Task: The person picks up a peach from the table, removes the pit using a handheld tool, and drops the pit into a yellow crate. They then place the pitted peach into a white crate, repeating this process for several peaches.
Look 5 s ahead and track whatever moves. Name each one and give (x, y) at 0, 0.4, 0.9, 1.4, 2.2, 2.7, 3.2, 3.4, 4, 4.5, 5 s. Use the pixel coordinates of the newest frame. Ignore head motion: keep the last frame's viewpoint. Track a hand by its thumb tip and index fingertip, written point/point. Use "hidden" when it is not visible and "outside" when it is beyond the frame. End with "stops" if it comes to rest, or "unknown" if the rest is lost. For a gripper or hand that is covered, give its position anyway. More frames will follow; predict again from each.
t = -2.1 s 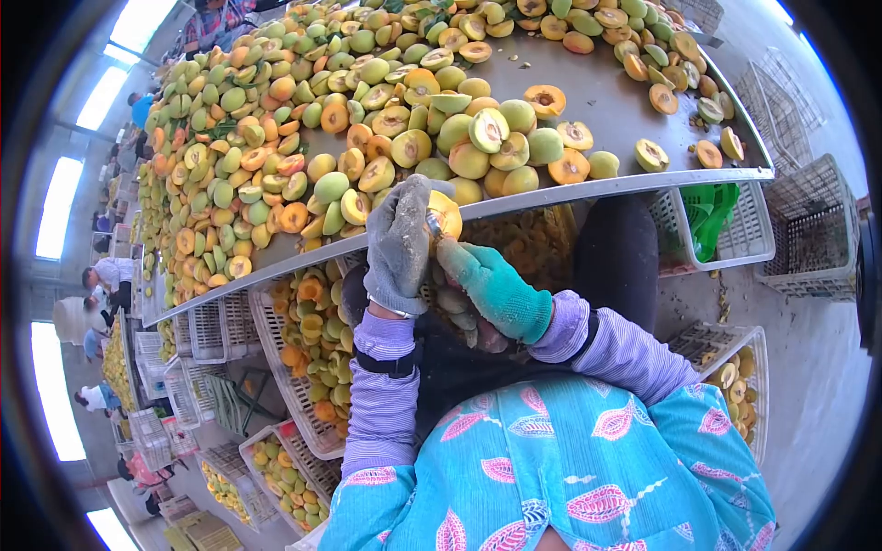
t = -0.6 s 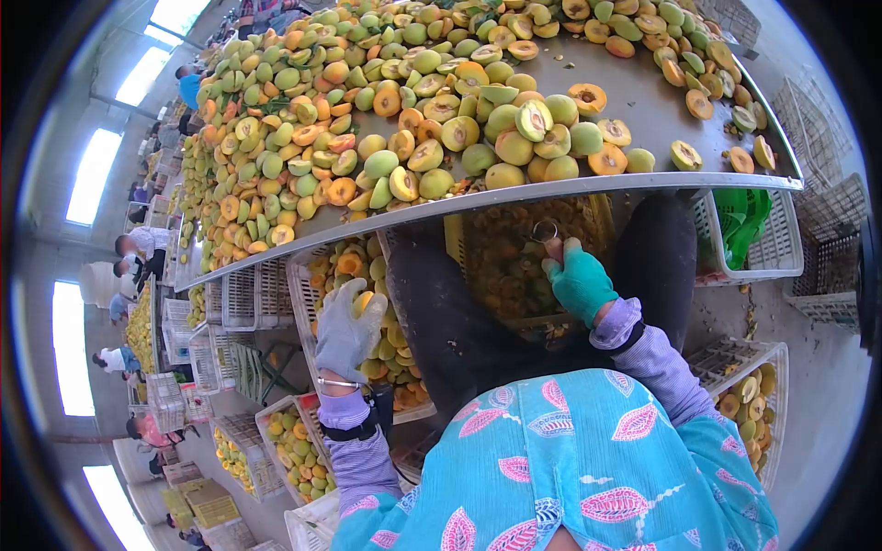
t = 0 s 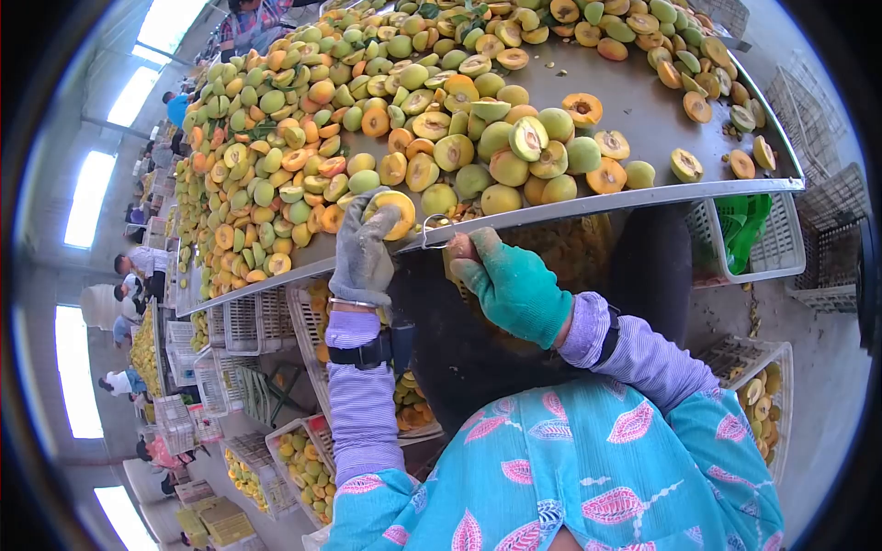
pitting tool with metal loop: (455, 242) (476, 262) (490, 274) (490, 286) (541, 273) (537, 252) (472, 241) (473, 256) (472, 280) (481, 285) (530, 268)
yellow peach half: (391, 215) (456, 247) (477, 260) (494, 255) (447, 302) hidden hidden hidden hidden hidden hidden
yellow-green peach half: (438, 200) (438, 200) (438, 200) (438, 200) (438, 200) (431, 199) (450, 236) (458, 246) (460, 256) (478, 255) (451, 251)
left hand: (394, 214)/(392, 195) (456, 240)/(447, 223) (472, 238)/(479, 227) (467, 220)/(500, 226) (446, 302)/(441, 281) (437, 177)/(424, 177) (444, 212)/(461, 205) (444, 211)/(471, 215) (442, 205)/(484, 232) (444, 219)/(492, 229) (415, 230)/(450, 213)
right hand: (461, 263)/(476, 250) (473, 281)/(490, 272) (490, 283)/(494, 285) (493, 277)/(483, 315) (535, 287)/(543, 277) (528, 276)/(542, 271) (475, 260)/(489, 245) (474, 273)/(489, 261) (474, 273)/(470, 310) (493, 272)/(474, 315) (524, 296)/(538, 280)

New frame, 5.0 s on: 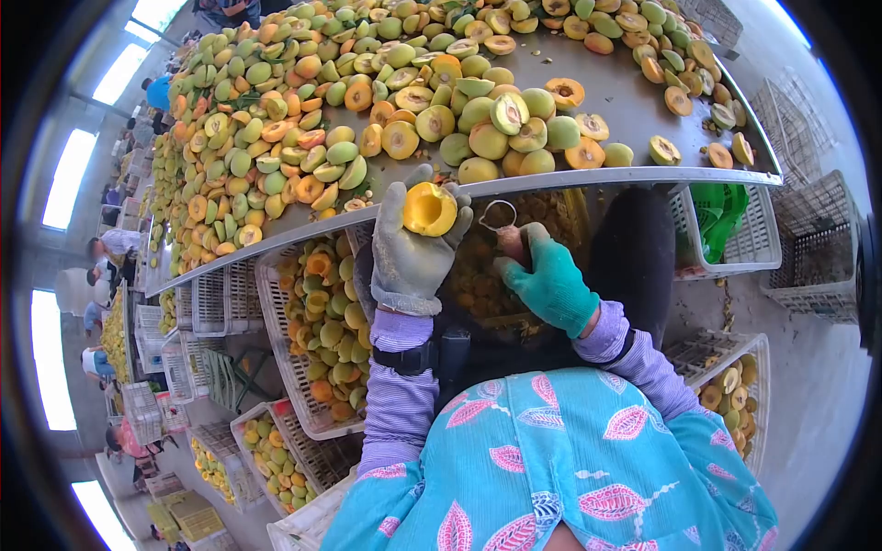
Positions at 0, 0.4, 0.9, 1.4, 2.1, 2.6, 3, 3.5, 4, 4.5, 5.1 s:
pitting tool with metal loop: (507, 236) (447, 253) (494, 229) (431, 150) (516, 167) (481, 228) (484, 230) (463, 245) (508, 234) (513, 233) (507, 178)
green peach half: (354, 174) (354, 174) (354, 174) (407, 175) (449, 213) (464, 221) (472, 209) (468, 220) (438, 228) (378, 290) hidden
yellow peach half: (400, 139) (400, 139) (400, 139) (400, 139) (400, 139) (400, 139) (400, 139) (400, 139) (400, 139) (400, 139) (396, 175)
left hand: (393, 188)/(429, 175) (411, 198)/(432, 185) (329, 199)/(320, 200) (385, 166)/(411, 154) (423, 183)/(463, 181) (452, 192)/(474, 192) (444, 187)/(465, 173) (429, 178)/(468, 197) (437, 217)/(446, 204) (386, 284)/(387, 265) (396, 176)/(397, 148)
right hand: (500, 264)/(514, 249) (458, 263)/(464, 253) (490, 255)/(505, 239) (425, 171)/(429, 181) (489, 196)/(509, 181) (482, 253)/(503, 237) (478, 247)/(496, 244) (465, 248)/(460, 286) (506, 259)/(516, 251) (506, 254)/(514, 244) (499, 202)/(511, 187)

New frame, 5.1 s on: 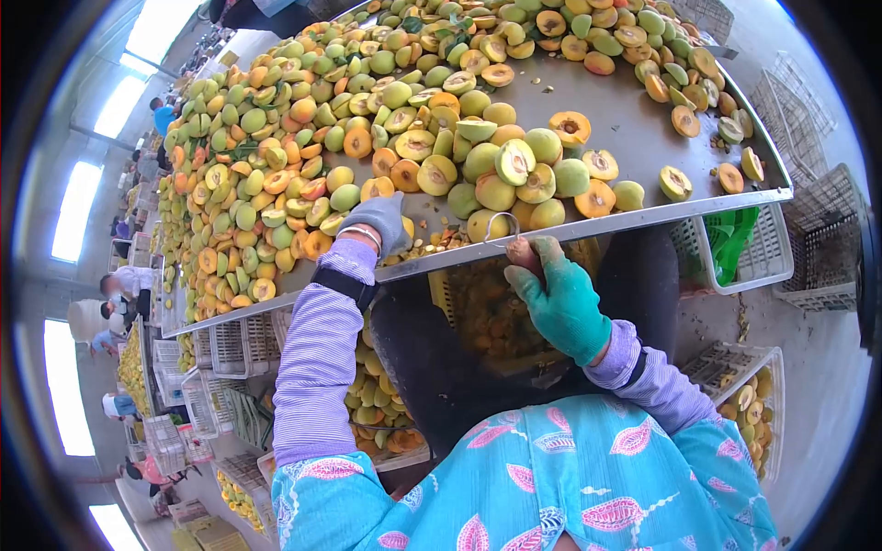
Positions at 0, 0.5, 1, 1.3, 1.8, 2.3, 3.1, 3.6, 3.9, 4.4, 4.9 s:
pitting tool with metal loop: (517, 247) (464, 294) (460, 306) (464, 303) (475, 320) (527, 304) (523, 293) (408, 266) (451, 271) (478, 295) (487, 309)
yellow peach half: (404, 229) (448, 284) (454, 284) (462, 280) (472, 286) (463, 304) hidden hidden hidden hidden hidden
yellow peach half: (339, 251) (339, 251) (339, 251) (339, 251) (339, 251) (339, 251) (339, 251) (393, 241) (435, 256) (470, 266) (480, 284)
left hand: (404, 231)/(402, 200) (417, 257)/(438, 249) (431, 260)/(447, 252) (445, 259)/(453, 251) (433, 247)/(476, 251) (459, 297)/(462, 279) (321, 226)/(307, 240) (396, 243)/(379, 214) (443, 253)/(422, 229) (465, 274)/(455, 238) (476, 278)/(478, 266)
right hand: (510, 273)/(522, 255) (464, 312)/(485, 308) (458, 318)/(464, 336) (459, 310)/(459, 342) (484, 307)/(483, 349) (524, 323)/(537, 314) (519, 312)/(537, 304) (415, 285)/(428, 269) (453, 289)/(472, 280) (469, 315)/(488, 305) (479, 325)/(494, 319)

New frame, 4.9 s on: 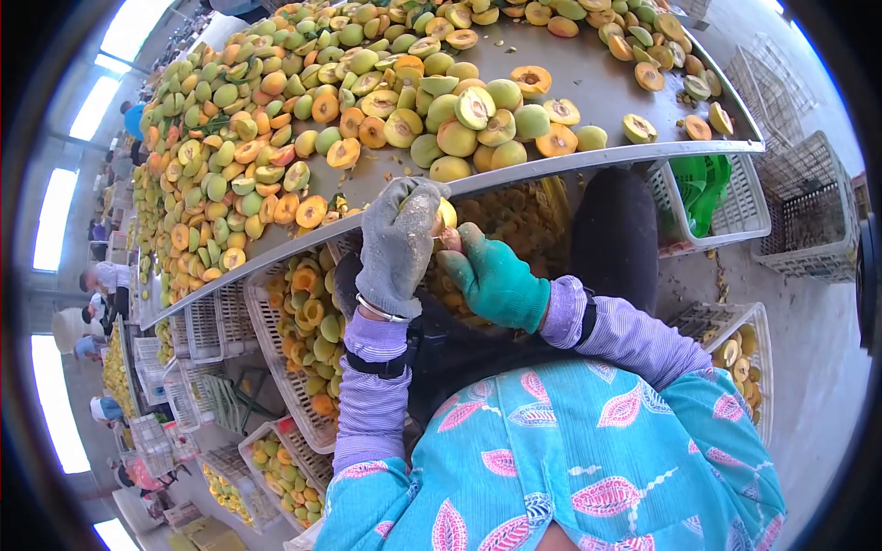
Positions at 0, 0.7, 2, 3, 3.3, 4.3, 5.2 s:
pitting tool with metal loop: (448, 240) (441, 248) (475, 235) (432, 227) (467, 256) (515, 222) (404, 221)
orange peach half: (311, 211) (311, 211) (314, 203) (423, 201) (437, 213) hidden hidden
orange peach half: (287, 208) (287, 208) (287, 208) (287, 208) (287, 208) (287, 208) (385, 202)
left hand: (435, 205)/(436, 194) (410, 177)/(451, 193) (327, 210)/(307, 198) (415, 207)/(410, 192) (400, 196)/(444, 189) (319, 363)/(308, 362) (342, 191)/(381, 173)
right hand: (440, 255)/(457, 252) (451, 231)/(440, 277) (472, 258)/(487, 241) (433, 231)/(434, 262) (486, 236)/(481, 279) (507, 243)/(521, 250) (402, 237)/(422, 235)

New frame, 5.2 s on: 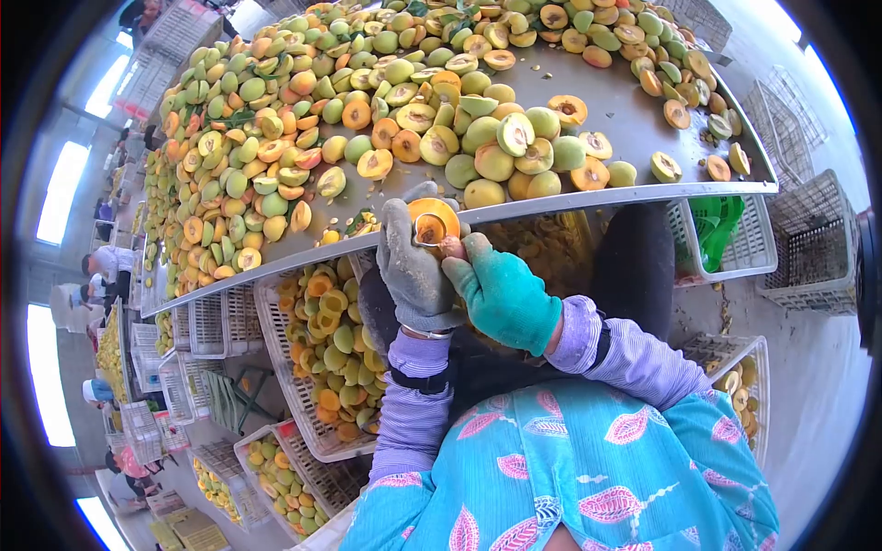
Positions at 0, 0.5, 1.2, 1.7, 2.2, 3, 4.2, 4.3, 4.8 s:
pitting tool with metal loop: (448, 245) (523, 290) (537, 266) (462, 242) (476, 261) (520, 253) (453, 220) (455, 232) (491, 249)
yellow-orange peach half: (300, 216) (300, 216) (300, 216) (319, 221) (467, 241) (482, 258) hidden hidden hidden
yellow-orange peach half: (375, 164) (375, 164) (375, 164) (375, 164) (375, 164) (375, 164) (409, 201) (434, 213) (474, 236)
peach pit with orange flesh: (430, 230) (497, 268) hidden hidden hidden hidden hidden hidden hidden
left hand: (386, 208)/(426, 193) (464, 232)/(448, 207) (309, 298)/(300, 298) (323, 210)/(320, 204) (476, 237)/(459, 222) (475, 251)/(473, 228) (416, 202)/(409, 178) (426, 204)/(425, 179) (474, 221)/(469, 196)
right hand: (447, 262)/(463, 260) (540, 274)/(525, 320) (535, 284)/(547, 281) (465, 266)/(471, 249) (475, 280)/(488, 279) (521, 276)/(536, 264) (462, 241)/(472, 228) (460, 253)/(474, 242) (491, 269)/(510, 264)

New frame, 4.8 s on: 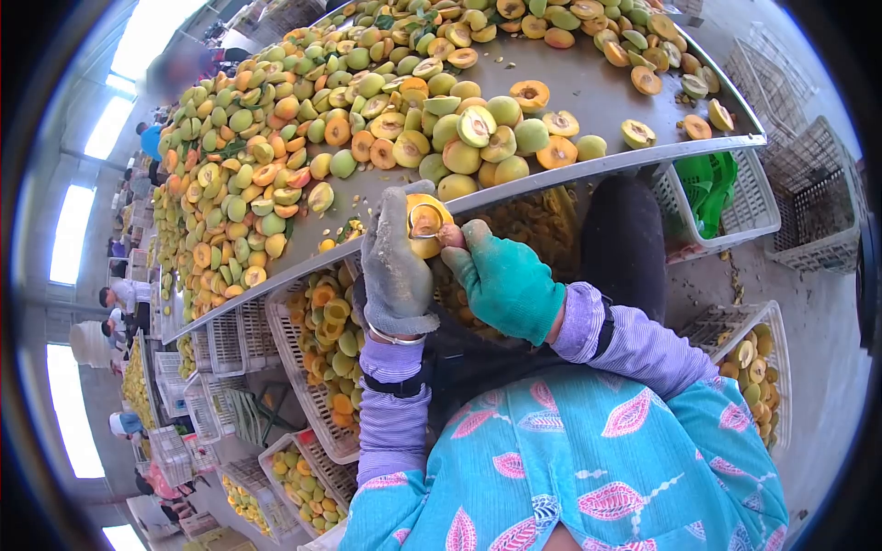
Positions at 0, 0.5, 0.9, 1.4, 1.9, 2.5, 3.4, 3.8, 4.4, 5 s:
pitting tool with metal loop: (445, 236) (449, 242) (460, 239) (462, 236) (455, 240) (458, 237) (483, 249) (499, 257) (418, 225) (436, 240)
yellow-orange peach half: (426, 225) (443, 219) (453, 220) (454, 212) (452, 222) (459, 210) (445, 257) hidden hidden hidden
pale green peach half: (320, 197) (320, 197) (320, 197) (320, 197) (320, 197) (320, 197) (320, 197) (320, 197) (401, 220) (418, 226)
left hand: (424, 211)/(418, 189) (438, 211)/(436, 191) (437, 197)/(450, 196) (432, 194)/(444, 184) (449, 208)/(456, 198) (434, 176)/(472, 189) (452, 255)/(441, 235) (306, 244)/(304, 247) (388, 207)/(400, 194) (400, 202)/(410, 193)
right hand: (446, 254)/(468, 247) (443, 265)/(453, 258) (458, 255)/(466, 252) (457, 252)/(466, 250) (449, 242)/(449, 268) (465, 229)/(458, 276) (486, 273)/(499, 259) (495, 272)/(504, 280) (425, 243)/(436, 226) (432, 259)/(452, 255)

